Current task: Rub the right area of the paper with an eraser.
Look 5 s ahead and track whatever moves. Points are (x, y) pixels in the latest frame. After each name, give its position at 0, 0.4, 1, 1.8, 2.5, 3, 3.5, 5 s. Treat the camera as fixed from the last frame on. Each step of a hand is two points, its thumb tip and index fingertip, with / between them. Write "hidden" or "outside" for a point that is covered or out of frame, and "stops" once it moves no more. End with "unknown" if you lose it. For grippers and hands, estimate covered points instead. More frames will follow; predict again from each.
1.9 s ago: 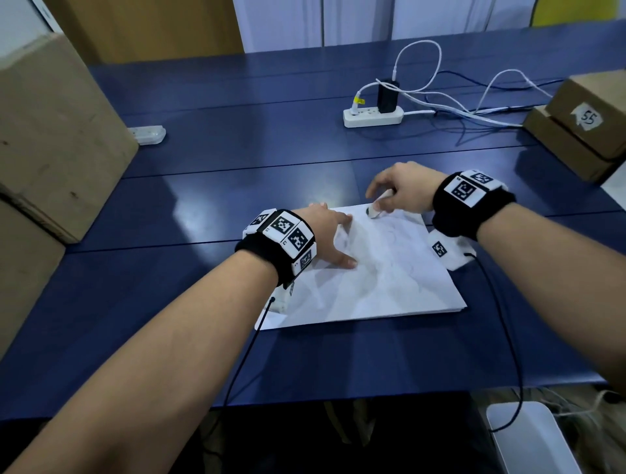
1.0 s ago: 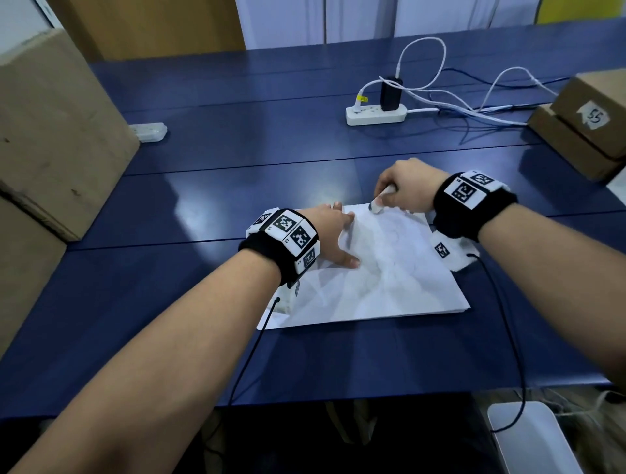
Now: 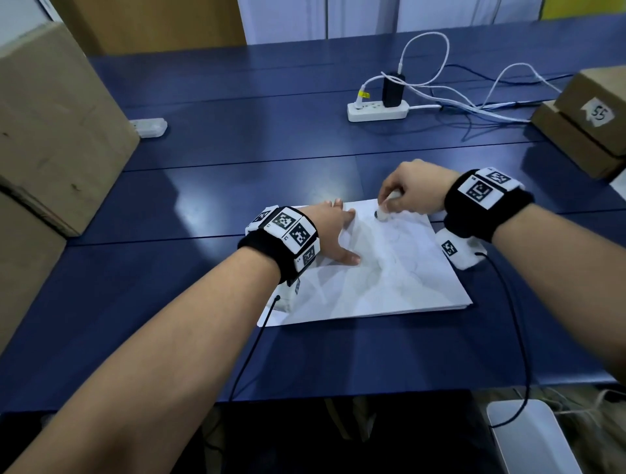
small white eraser: (385, 210) (383, 203) (393, 242) (391, 229) (386, 200) (389, 202) (391, 215) (402, 239)
right hand: (385, 211)/(384, 211) (383, 202)/(382, 203) (393, 242)/(390, 241) (394, 226)/(391, 226) (385, 198)/(385, 199) (389, 202)/(389, 203) (392, 214)/(390, 215) (402, 242)/(399, 239)

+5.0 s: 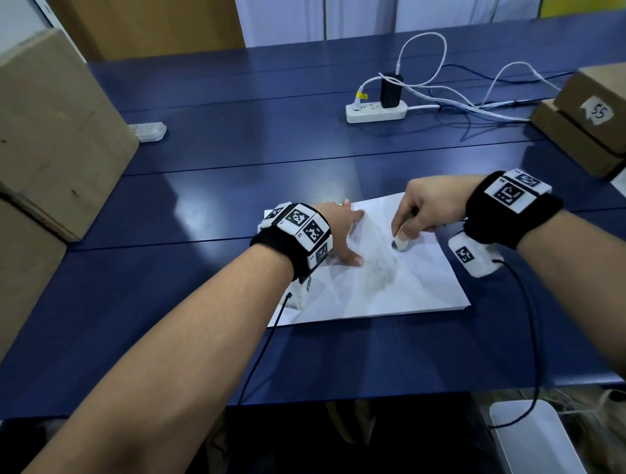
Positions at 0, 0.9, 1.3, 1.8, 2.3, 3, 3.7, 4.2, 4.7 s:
small white eraser: (401, 240) (404, 239) (402, 235) (404, 239) (403, 221) (404, 237) (402, 211) (411, 238) (398, 239)
right hand: (401, 244)/(399, 241) (404, 238)/(402, 238) (402, 234)/(399, 233) (405, 240)/(405, 242) (403, 219)/(401, 218) (403, 240)/(401, 237) (402, 211)/(401, 212) (410, 233)/(408, 234) (398, 235)/(392, 235)

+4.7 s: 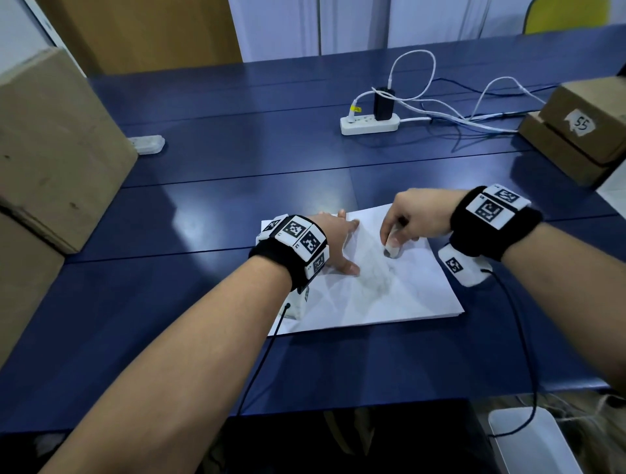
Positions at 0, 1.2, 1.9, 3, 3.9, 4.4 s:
small white eraser: (392, 248) (392, 240) (369, 284) (364, 266) (371, 266) (373, 275)
left hand: (356, 273)/(356, 217) (355, 292)/(344, 244) (340, 316)/(344, 237) stops
right hand: (392, 244)/(386, 245) (401, 230)/(397, 223) (373, 277)/(372, 281) (363, 259)/(360, 260) (370, 259)/(366, 260) (371, 270)/(368, 271)

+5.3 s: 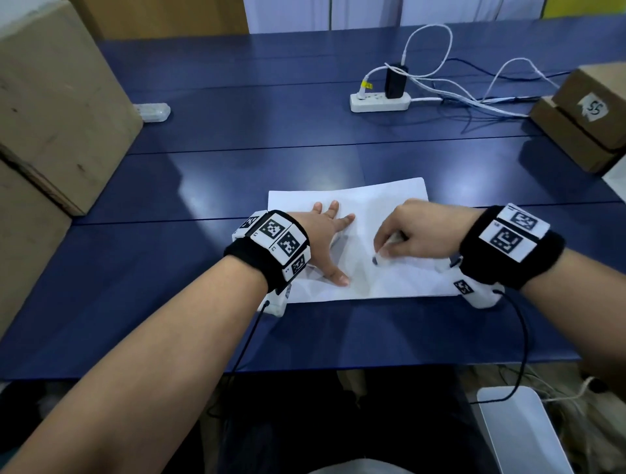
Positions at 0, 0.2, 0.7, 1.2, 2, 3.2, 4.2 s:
small white eraser: (382, 257) (381, 255) (383, 240) (389, 228) (388, 251) (395, 267) (401, 270)
right hand: (382, 253)/(379, 255) (380, 248)/(377, 249) (381, 236)/(380, 235) (385, 228)/(387, 228) (386, 246)/(386, 247) (394, 264)/(391, 261) (398, 265)/(394, 264)

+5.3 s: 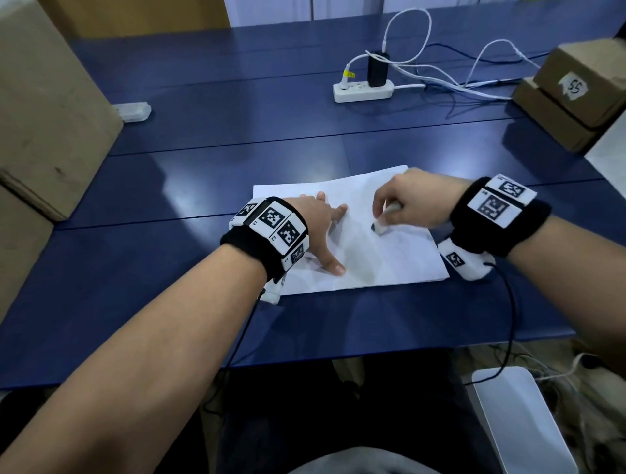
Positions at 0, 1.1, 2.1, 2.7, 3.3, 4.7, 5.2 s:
small white eraser: (381, 224) (384, 233) (394, 273) (382, 225) (385, 217) (392, 226) (389, 244)
left hand: (341, 274)/(345, 201) (340, 274)/(342, 200) (340, 274)/(353, 203) (340, 274)/(356, 203) (342, 276)/(359, 205) (364, 269)/(356, 215) (369, 267)/(354, 215)
right hand: (377, 223)/(377, 221) (381, 232)/(380, 230) (392, 268)/(383, 271) (380, 221)/(378, 219) (382, 216)/(381, 215) (390, 224)/(387, 223) (389, 241)/(384, 241)

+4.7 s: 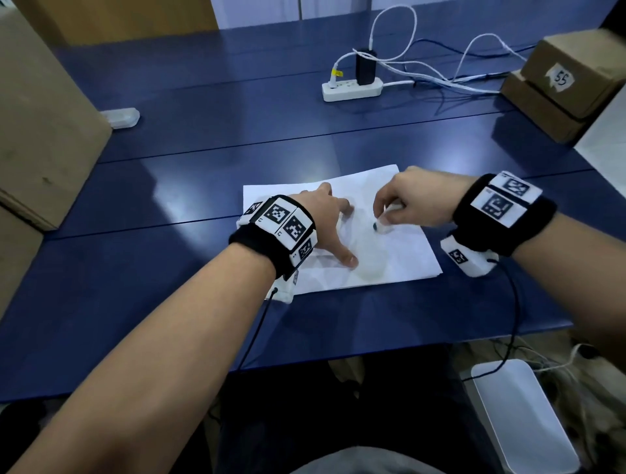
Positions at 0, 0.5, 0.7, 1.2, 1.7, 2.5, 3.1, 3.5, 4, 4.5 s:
small white eraser: (383, 224) (381, 242) (383, 253) (379, 235) (382, 231) (398, 264) (389, 215) (387, 238) (390, 235) (395, 213)
left hand: (357, 269)/(348, 214) (362, 266)/(345, 214) (362, 266)/(345, 214) (361, 266)/(345, 213) (361, 266)/(346, 214) (366, 266)/(346, 214) (368, 266)/(346, 213) stops
right hand: (381, 223)/(378, 222) (380, 240)/(375, 240) (380, 248)/(375, 247) (379, 231)/(375, 229) (380, 228)/(378, 226) (395, 264)/(389, 263) (386, 214)/(386, 212) (385, 233)/(382, 231) (387, 229)/(384, 226) (391, 214)/(391, 212)

